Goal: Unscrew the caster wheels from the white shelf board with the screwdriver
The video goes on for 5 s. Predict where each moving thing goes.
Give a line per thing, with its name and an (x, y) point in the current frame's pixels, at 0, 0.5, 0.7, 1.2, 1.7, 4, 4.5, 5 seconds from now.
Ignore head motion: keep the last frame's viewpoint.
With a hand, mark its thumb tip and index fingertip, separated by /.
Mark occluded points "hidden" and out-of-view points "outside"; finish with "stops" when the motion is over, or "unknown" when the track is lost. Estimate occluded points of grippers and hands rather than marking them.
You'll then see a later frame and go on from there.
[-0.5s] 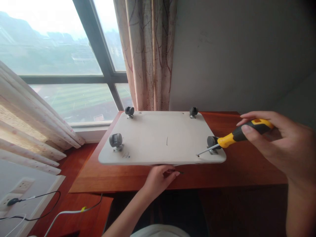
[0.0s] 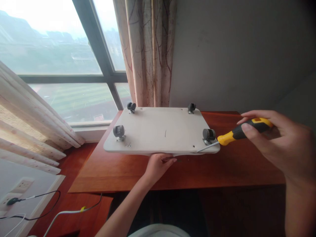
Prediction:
yellow and black screwdriver: (235, 134) (235, 135) (232, 135) (227, 117) (199, 90) (188, 91) (190, 90) hidden
left hand: (176, 160)/(176, 161) (162, 170)/(161, 173) (164, 175)/(163, 175) (143, 156)/(146, 161) (133, 148)/(137, 158) (147, 158)/(150, 166) stops
right hand: (244, 126)/(243, 118) (243, 126)/(242, 118) (240, 125)/(239, 118) (236, 106)/(236, 97) (202, 81)/(203, 77) (185, 83)/(187, 79) (188, 83)/(190, 78) unknown

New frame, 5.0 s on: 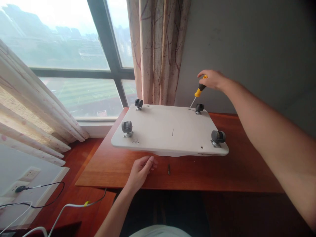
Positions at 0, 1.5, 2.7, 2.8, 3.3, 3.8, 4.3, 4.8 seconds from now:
yellow and black screwdriver: hidden (200, 90) (200, 89) (200, 89) (198, 87) (211, 78) (205, 94) (196, 102)
dark metal screw: hidden (190, 109) (190, 109) (190, 108) (190, 107) (191, 103) (181, 146) (170, 168)
left hand: (154, 157)/(157, 165) (155, 157)/(157, 165) (182, 112)/(185, 112) (183, 111)/(186, 111) (189, 109)/(190, 108) (190, 102)/(191, 102) (177, 152)/(179, 150) (163, 170)/(166, 171)

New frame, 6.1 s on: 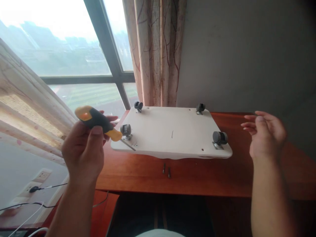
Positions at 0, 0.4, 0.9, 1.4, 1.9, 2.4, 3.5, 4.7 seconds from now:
yellow and black screwdriver: (128, 127) (107, 124) (109, 124) (112, 124) (122, 120) stops
right hand: (255, 117)/(254, 113) (236, 139)/(232, 136) (236, 141)/(232, 138) (235, 140)/(231, 138) (229, 140)/(226, 136) stops

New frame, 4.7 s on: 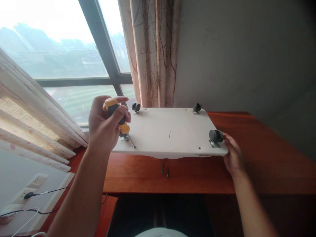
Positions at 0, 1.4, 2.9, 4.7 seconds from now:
yellow and black screwdriver: (120, 121) (119, 120) (122, 119) (103, 120)
dark metal screw: (135, 147) (135, 146) (135, 146) (172, 173)
left hand: (123, 106)/(119, 101) (118, 107)/(115, 100) (106, 105)/(119, 103) (93, 107)/(102, 104)

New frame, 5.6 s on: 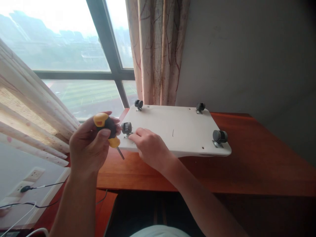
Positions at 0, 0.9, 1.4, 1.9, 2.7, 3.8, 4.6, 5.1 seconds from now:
yellow and black screwdriver: (110, 134) (105, 137) (131, 105) (140, 100) (147, 88) (149, 92) (149, 92) (146, 85)
left hand: (111, 129)/(109, 114) (104, 131)/(104, 118) (132, 95)/(127, 88) (141, 87)/(136, 81) (151, 79)/(147, 76) (153, 87)/(151, 81) (152, 87)/(151, 81) (148, 75)/(146, 75)
right hand: (141, 142)/(133, 143) (184, 175)/(177, 168) (216, 163)/(214, 163) (188, 172)/(184, 169) (233, 147)/(225, 143) (231, 148)/(227, 142) stops

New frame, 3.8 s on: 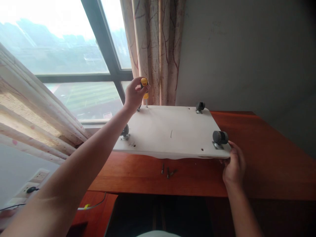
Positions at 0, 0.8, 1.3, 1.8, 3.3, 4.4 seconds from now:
yellow and black screwdriver: (146, 93) (145, 92) (142, 86) (147, 86) (143, 86) (144, 85)
left hand: (149, 87)/(147, 81) (149, 87)/(147, 81) (144, 75)/(142, 75) (151, 80)/(148, 75) (146, 66)/(145, 72) (139, 63)/(145, 72)

